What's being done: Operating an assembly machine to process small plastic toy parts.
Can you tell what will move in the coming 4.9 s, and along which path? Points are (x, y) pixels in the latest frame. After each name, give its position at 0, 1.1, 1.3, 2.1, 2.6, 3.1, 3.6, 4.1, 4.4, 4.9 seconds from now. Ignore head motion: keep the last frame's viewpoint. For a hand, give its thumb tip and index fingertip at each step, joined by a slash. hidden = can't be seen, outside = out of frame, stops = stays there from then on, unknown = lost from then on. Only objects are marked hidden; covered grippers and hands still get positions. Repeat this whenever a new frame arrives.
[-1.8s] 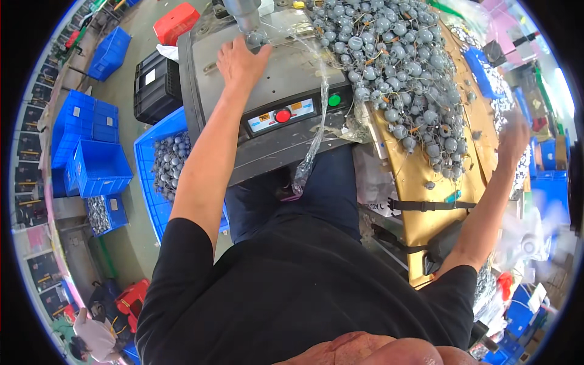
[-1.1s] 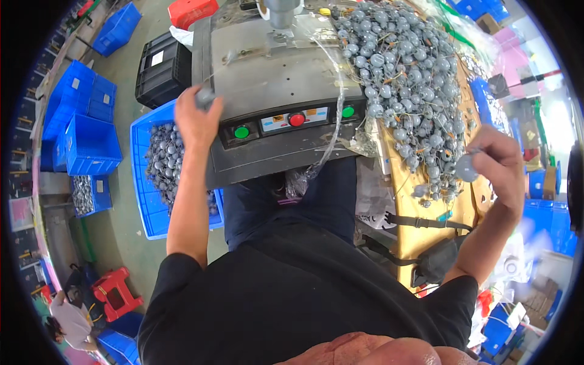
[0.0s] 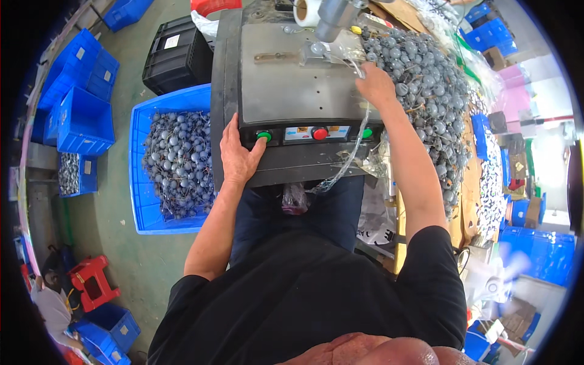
clear plastic film strip: (367, 109) (305, 117) (305, 117) (305, 117) (336, 119) (353, 120) stops
gray plastic ball part with cord: (318, 49) hidden hidden hidden hidden (311, 44) (243, 52) (170, 141) hidden hidden
gray plastic ball part with cord: hidden hidden hidden hidden hidden hidden (517, 196) (483, 190) (431, 154) (315, 48)
left hand: (263, 138)/(233, 114) (253, 136)/(230, 112) (252, 136)/(230, 113) (307, 84)/(290, 71) (345, 58)/(349, 54) (319, 56)/(298, 37) (259, 57)/(239, 43) (184, 141)/(163, 128) (258, 133)/(228, 103) (263, 137)/(233, 107)
right hand: (356, 73)/(363, 71) (370, 138)/(370, 138) (438, 182)/(445, 179) (506, 182)/(504, 180) (493, 174)/(487, 174) (489, 163)/(496, 156) (523, 187)/(520, 180) (483, 184)/(480, 176) (426, 142)/(429, 134) (323, 54)/(325, 49)

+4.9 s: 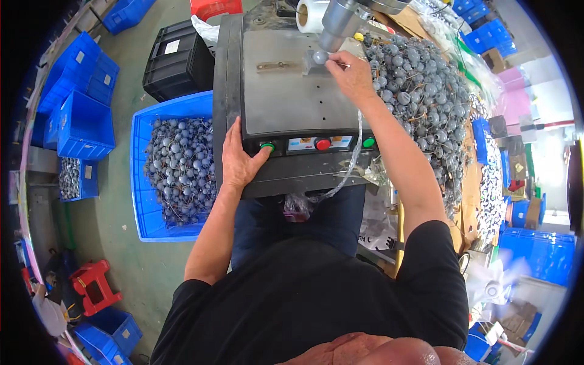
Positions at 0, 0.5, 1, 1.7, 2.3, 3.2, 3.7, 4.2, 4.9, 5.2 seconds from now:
clear plastic film strip: (360, 123) (360, 123) (366, 124) (321, 123) (321, 123) (326, 130) (345, 122) stops
gray plastic ball part with cord: (320, 57) (320, 58) (317, 56) (317, 56) (317, 56) (317, 56) (317, 56) (291, 62) hidden hidden
gray plastic ball part with cord: hidden hidden hidden hidden (453, 181) (478, 162) (505, 169) (441, 198) (321, 57) (319, 58)
left hand: (268, 147)/(238, 116) (267, 145)/(237, 115) (266, 147)/(234, 115) (264, 144)/(236, 114) (258, 142)/(234, 113) (337, 57)/(332, 63) (320, 68)/(304, 51) (293, 72)/(277, 49) (245, 150)/(222, 125) (266, 149)/(237, 121)
right hand: (328, 63)/(330, 58) (328, 60)/(329, 59) (358, 78)/(360, 77) (355, 130)/(352, 134) (448, 179)/(453, 180) (494, 163)/(487, 164) (504, 176)/(503, 161) (450, 202)/(450, 194) (328, 62)/(329, 58) (332, 64)/(337, 58)

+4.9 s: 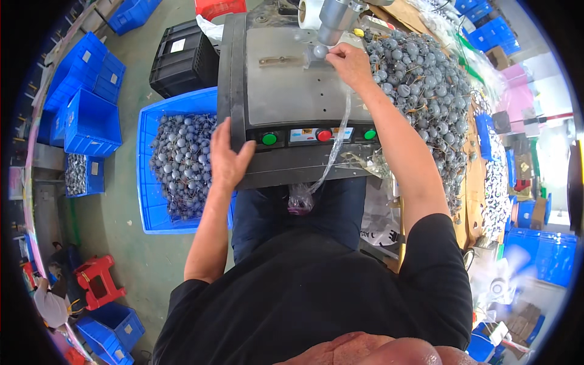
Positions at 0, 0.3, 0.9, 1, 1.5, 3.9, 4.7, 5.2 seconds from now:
clear plastic film strip: (348, 108) (348, 108) (322, 118) (322, 119) (387, 144) stops
gray plastic ball part with cord: (320, 52) (319, 53) (318, 53) (318, 53) (318, 53) (315, 52) (237, 75) hidden
gray plastic ball part with cord: hidden hidden hidden hidden hidden hidden (452, 170) (506, 160)
left hand: (247, 142)/(225, 118) (268, 141)/(239, 114) (267, 140)/(238, 113) (267, 140)/(238, 114) (263, 138)/(236, 113) (326, 65)/(308, 49) (247, 76)/(226, 64) (228, 133)/(208, 113)
right hand: (327, 56)/(329, 52) (331, 59)/(337, 52) (317, 81)/(320, 81) (322, 97)/(324, 96) (366, 117)/(359, 131) (495, 170)/(495, 162) (448, 171)/(454, 166) (507, 157)/(497, 158)

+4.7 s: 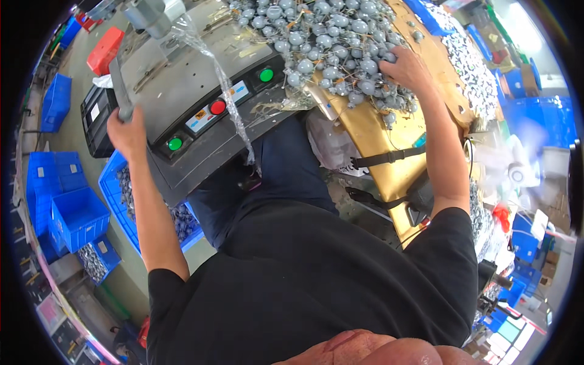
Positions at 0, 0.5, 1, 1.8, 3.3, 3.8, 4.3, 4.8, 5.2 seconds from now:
clear plastic film strip: (225, 89) (225, 89) (225, 89) (225, 89) (225, 89) (225, 89) (208, 96) (247, 47) (247, 47)
gray plastic ball part with cord: (390, 58) (441, 12) (196, 82) (169, 45) stops
gray plastic ball part with cord: hidden hidden hidden hidden (296, 78) (389, 10) outside (456, 29) (425, 15)
left hand: (137, 106)/(118, 109) (154, 158)/(134, 153) (181, 145)/(147, 140) (183, 145)/(150, 140) (181, 144)/(149, 140) (174, 144)/(146, 140) (182, 62)/(178, 71) (191, 42)/(178, 48) (181, 42)/(161, 41)
right hand: (384, 61)/(392, 54) (441, 8)/(430, 16) (202, 70)/(204, 62) (199, 37)/(202, 29) (295, 86)/(302, 66) (400, 12)/(388, 7) outside (456, 26)/(447, 14) (433, 11)/outside

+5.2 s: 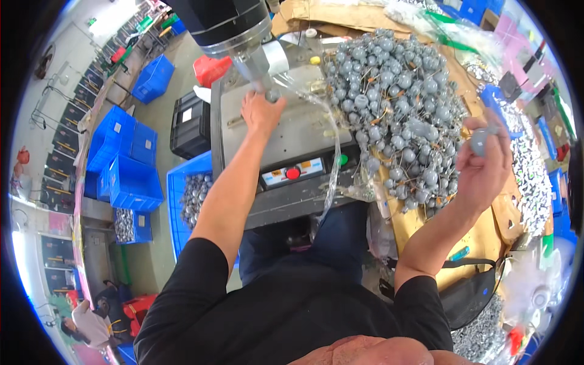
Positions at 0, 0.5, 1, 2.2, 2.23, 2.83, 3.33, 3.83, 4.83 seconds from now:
clear plastic film strip: (335, 132) (335, 132) (335, 132) (293, 145) (292, 151) (289, 161) (289, 161) (285, 149) (332, 153)
gray plastic ball part with cord: (272, 96) (186, 193) hidden hidden hidden hidden hidden hidden hidden
gray plastic ball part with cord: (481, 141) (399, 146) (289, 150) (273, 98) (273, 98) (273, 98) (273, 98) (273, 98) (274, 93)
gray plastic ball part with cord: hidden hidden hidden hidden hidden hidden (431, 192) (508, 147) hidden
left hand: (282, 98)/(265, 89) (194, 191)/(179, 188) (249, 183)/(226, 166) (255, 183)/(229, 165) (256, 183)/(230, 165) (252, 182)/(229, 165) (250, 181)/(231, 164) (279, 126)/(270, 125) (286, 98)/(268, 90)
right hand: (491, 134)/(485, 111) (391, 149)/(395, 136) (307, 145)/(316, 138) (276, 128)/(285, 124) (273, 137)/(281, 133) (331, 159)/(340, 154) (427, 196)/(435, 179) (493, 143)/(500, 140) (516, 103)/(516, 93)

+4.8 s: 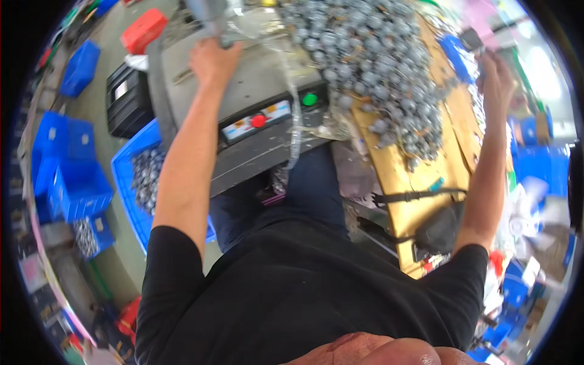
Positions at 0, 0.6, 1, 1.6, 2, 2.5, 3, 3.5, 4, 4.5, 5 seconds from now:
clear plastic film strip: (295, 96) (295, 96) (247, 96) (320, 82) (305, 88) (305, 88) (305, 88) (305, 88) (311, 72) (249, 105) (254, 111)
gray plastic ball part with cord: (224, 40) (132, 167) hidden hidden hidden hidden hidden hidden hidden hidden hidden
gray plastic ball part with cord: hidden (507, 91) (510, 88) (515, 83) (449, 42) (232, 72) (171, 75) (222, 44) stops
gray plastic ball part with cord: hidden hidden hidden hidden hidden (255, 156) (202, 178) (186, 167) stops
left hand: (240, 43)/(217, 37) (140, 163)/(123, 164) (218, 79)/(208, 80) (306, 78)/(295, 64) (351, 123)/(344, 75) (255, 134)/(279, 133) (189, 165)/(210, 154) (203, 151)/(184, 139) (214, 148)/(187, 133) (212, 148)/(184, 133) (208, 147)/(181, 135)
right hand: (494, 59)/(492, 51) (504, 83)/(499, 77) (495, 84)/(492, 76) (513, 76)/(511, 58) (461, 12)/(437, 4) (260, 41)/(279, 49) (202, 51)/(213, 45) (247, 39)/(251, 34) (293, 36)/(296, 28) (237, 85)/(243, 77) (308, 88)/(309, 93)

